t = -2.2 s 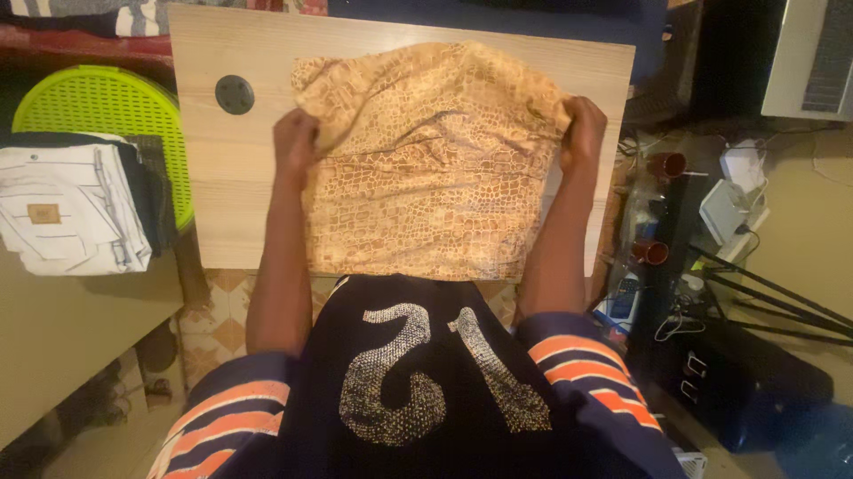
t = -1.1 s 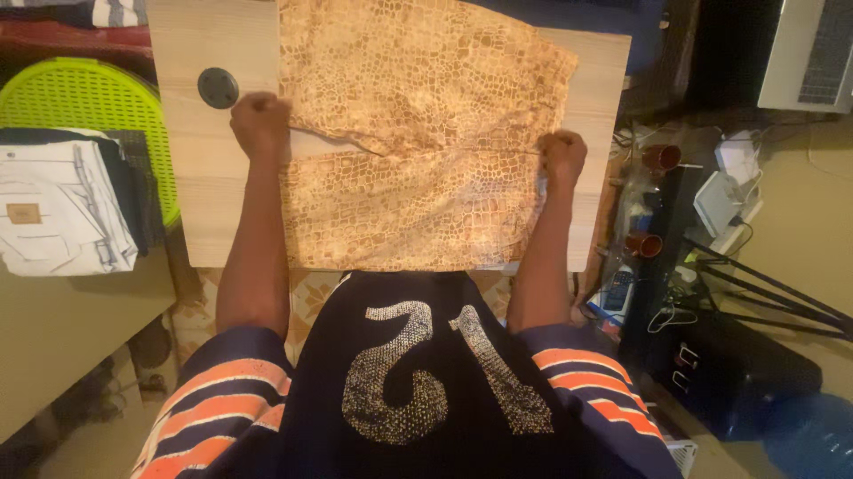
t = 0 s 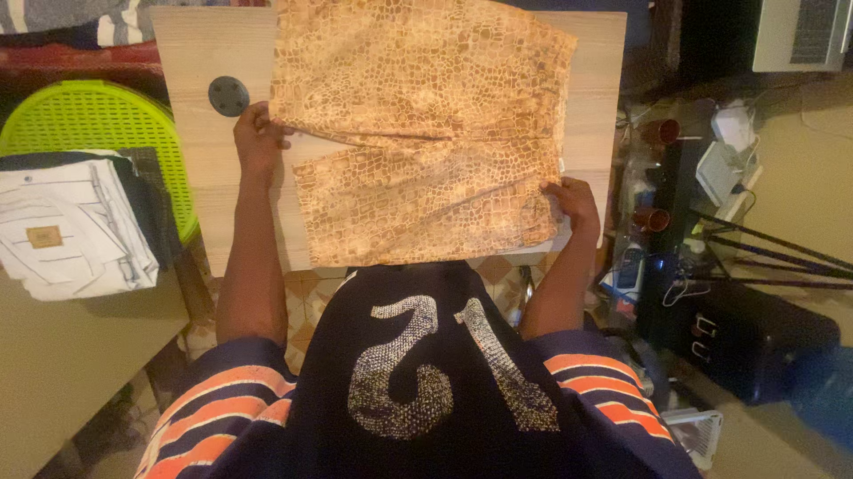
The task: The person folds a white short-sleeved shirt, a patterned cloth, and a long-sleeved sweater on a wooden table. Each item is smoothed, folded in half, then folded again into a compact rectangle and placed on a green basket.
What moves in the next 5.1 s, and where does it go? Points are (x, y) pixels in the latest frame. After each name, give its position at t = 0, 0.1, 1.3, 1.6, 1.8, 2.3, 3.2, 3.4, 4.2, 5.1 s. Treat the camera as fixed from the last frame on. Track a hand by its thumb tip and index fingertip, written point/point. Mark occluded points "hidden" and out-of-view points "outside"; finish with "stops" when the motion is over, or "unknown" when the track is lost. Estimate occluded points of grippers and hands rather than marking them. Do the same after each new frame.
orange patterned shorts: (426, 136) (425, 138) (430, 127) (438, 132) (448, 143) (466, 170) (475, 134) (468, 130) (444, 151) (443, 130)
left hand: (279, 125)/(273, 107) (274, 125)/(264, 108) (316, 222)/(306, 224) (311, 220)/(303, 219) (320, 242)/(313, 240) (310, 237)/(309, 226) (342, 48)/(337, 35) (344, 55)/(338, 38) (305, 167)/(298, 162) (411, 200)/(407, 198)
right hand: (544, 185)/(550, 194) (544, 194)/(551, 203) (547, 209)/(546, 215) (553, 225)/(550, 228) (561, 243)/(560, 241) (594, 250)/(591, 250) (639, 142)/(638, 139) (610, 150)/(610, 149) (575, 173)/(574, 175) (588, 158)/(597, 173)

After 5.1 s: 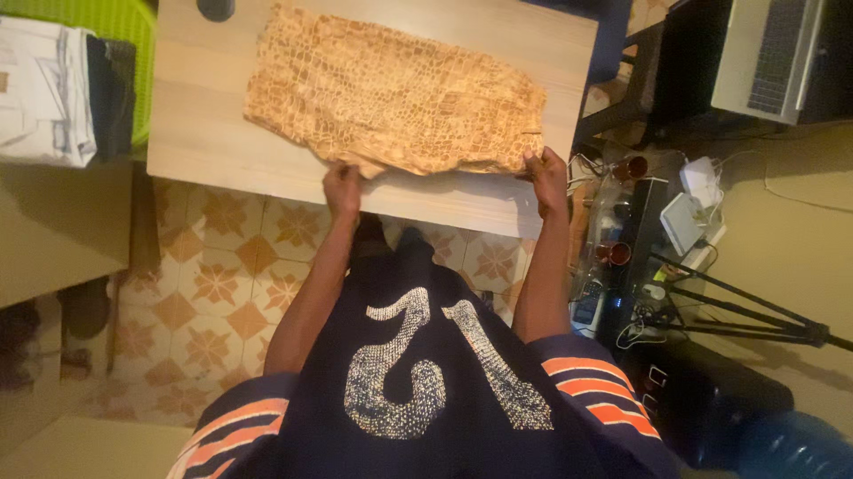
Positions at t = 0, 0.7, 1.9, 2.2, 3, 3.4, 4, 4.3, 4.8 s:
orange patterned shorts: (396, 98) (396, 109) (390, 118) (395, 122) (393, 130) (393, 129) (397, 127) (328, 105) (20, 20)
left hand: (356, 167)/(352, 166) (365, 183)/(358, 186) (287, 146)/(279, 147) (281, 136)/(283, 137) (287, 151)/(275, 131) (282, 153)/(279, 144) (281, 153)/(264, 152) (224, 118)/(212, 107) (29, 139)/outside
right hand: (529, 151)/(536, 167) (532, 153)/(531, 161) (382, 180)/(389, 173) (357, 202)/(364, 196) (296, 74)/(286, 54) (291, 51)/(293, 44) (300, 72)/(302, 52) (242, 20)/(248, 1) outside

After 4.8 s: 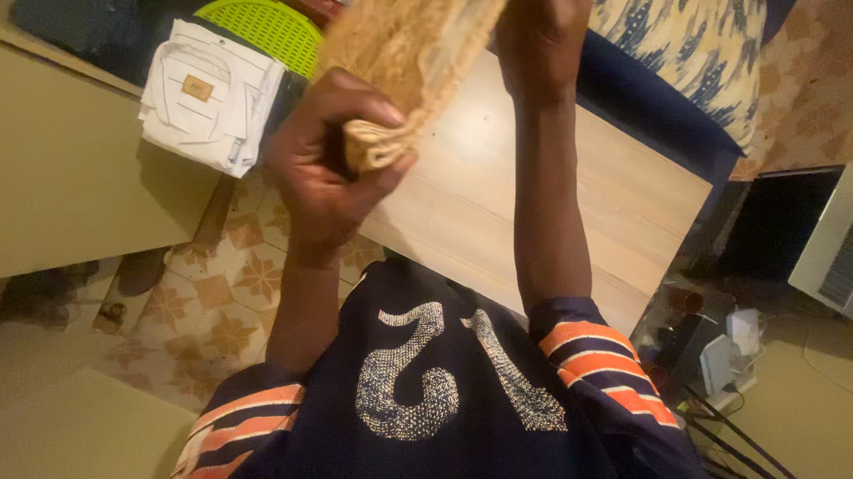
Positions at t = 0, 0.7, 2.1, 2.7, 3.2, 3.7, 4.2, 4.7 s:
orange patterned shorts: (407, 60) (448, 168) (453, 176) (451, 186) (457, 190) (457, 190) (450, 190) (446, 187)
left hand: (408, 151)/(387, 127) (523, 273)/(526, 253) (444, 266)/(439, 261) (427, 205)/(427, 199) (421, 186)/(427, 145) (423, 188)/(429, 137) (455, 281)/(461, 270) (471, 245)/(474, 232)
right hand: (536, 9)/outside (575, 208)/(585, 195) (444, 205)/(460, 164) (439, 177)/(444, 166) (409, 227)/(435, 195) (430, 246)/(456, 218) (532, 268)/(547, 274) (531, 263)/(533, 260)

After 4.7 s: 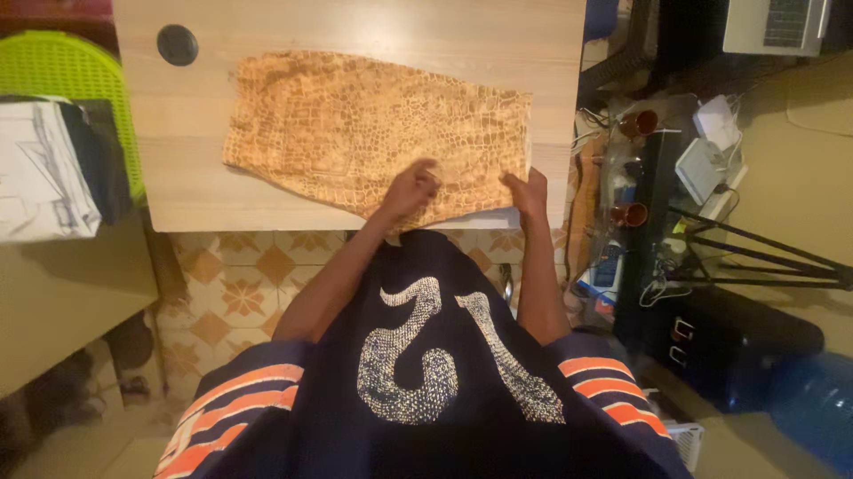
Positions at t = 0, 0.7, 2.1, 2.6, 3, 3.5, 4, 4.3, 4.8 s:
orange patterned shorts: (380, 136) (338, 127) (365, 134) (363, 136) (332, 106) (329, 117) (316, 103) (319, 95) (325, 99)
left hand: (435, 184)/(434, 169) (356, 125)/(358, 115) (349, 135)/(349, 101) (359, 143)/(355, 105) (299, 103)/(321, 97) (338, 82)/(338, 67) (301, 47)/(305, 37) (299, 38)/(289, 7) (324, 43)/(317, 31)
right hand: (503, 176)/(505, 172) (342, 184)/(353, 130) (398, 165)/(403, 150) (404, 168)/(415, 148) (305, 155)/(322, 99) (299, 200)/(285, 159) (311, 162)/(324, 112) (300, 184)/(308, 123) (313, 201)/(297, 139)

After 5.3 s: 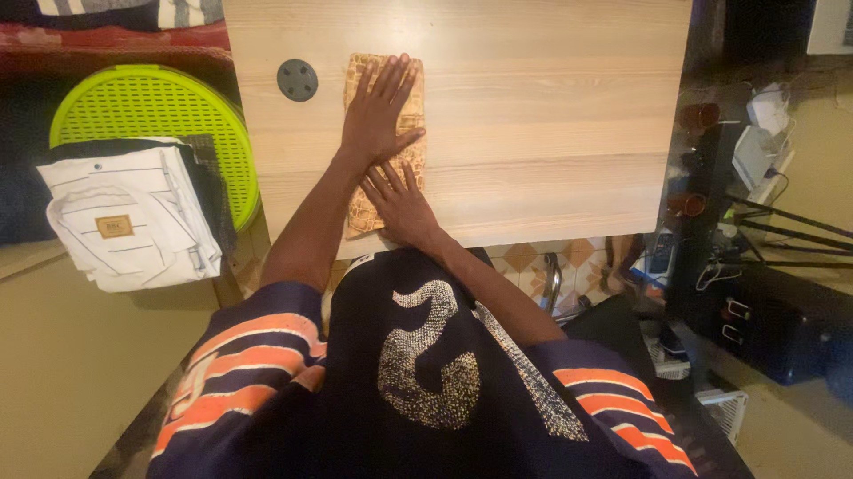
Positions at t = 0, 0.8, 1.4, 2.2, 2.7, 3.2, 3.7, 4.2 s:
orange patterned shorts: (386, 144) (387, 151) (372, 244) (293, 312) (195, 297) (110, 249) (90, 232) outside
left hand: (426, 129)/(412, 68) (371, 170)/(346, 159) (361, 265)/(361, 244) (262, 332)/(269, 308) (151, 327)/(166, 294) (62, 297)/(88, 257) (12, 292)/(40, 251) (33, 306)/(57, 261)
right hand: (382, 230)/(362, 176) (411, 172)/(420, 156) (404, 232)/(389, 215) (300, 287)/(294, 275) (236, 317)/(232, 289) (182, 271)/(179, 237) (126, 259)/(119, 233) outside

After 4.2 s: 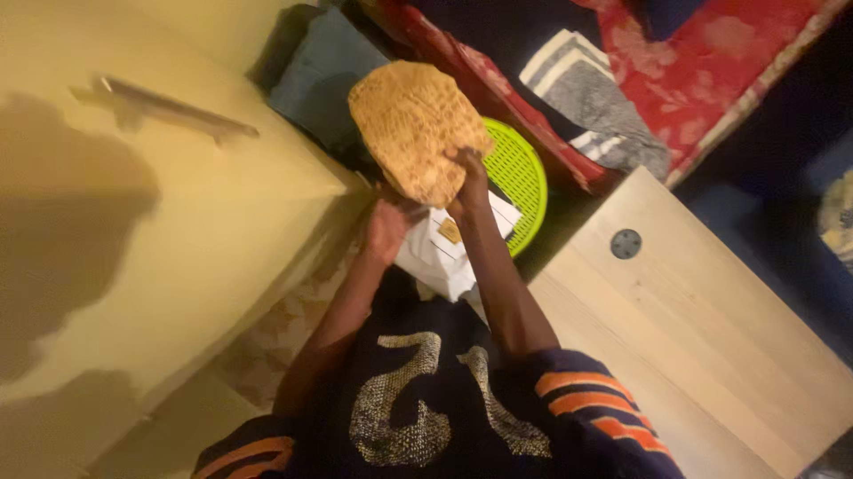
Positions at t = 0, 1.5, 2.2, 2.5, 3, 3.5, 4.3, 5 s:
orange patterned shorts: (417, 130) (341, 102) (341, 102) (341, 102) (341, 102) (341, 102) (341, 102) hidden
grey and navy sweater with white stripes: (560, 80) (582, 95) (611, 110) (674, 252) (747, 424) (711, 460) outside outside
left hand: (379, 194)/(406, 181) (453, 235)/(467, 232) (563, 232)/(567, 226) (624, 221)/(626, 213) (696, 396)/(705, 368) (662, 447)/(661, 443) outside (804, 461)/(763, 455)
right hand: (449, 154)/(446, 139) (604, 161)/(604, 161) (661, 187)/(660, 171) (725, 309)/(725, 271) outside/(764, 449) outside outside outside

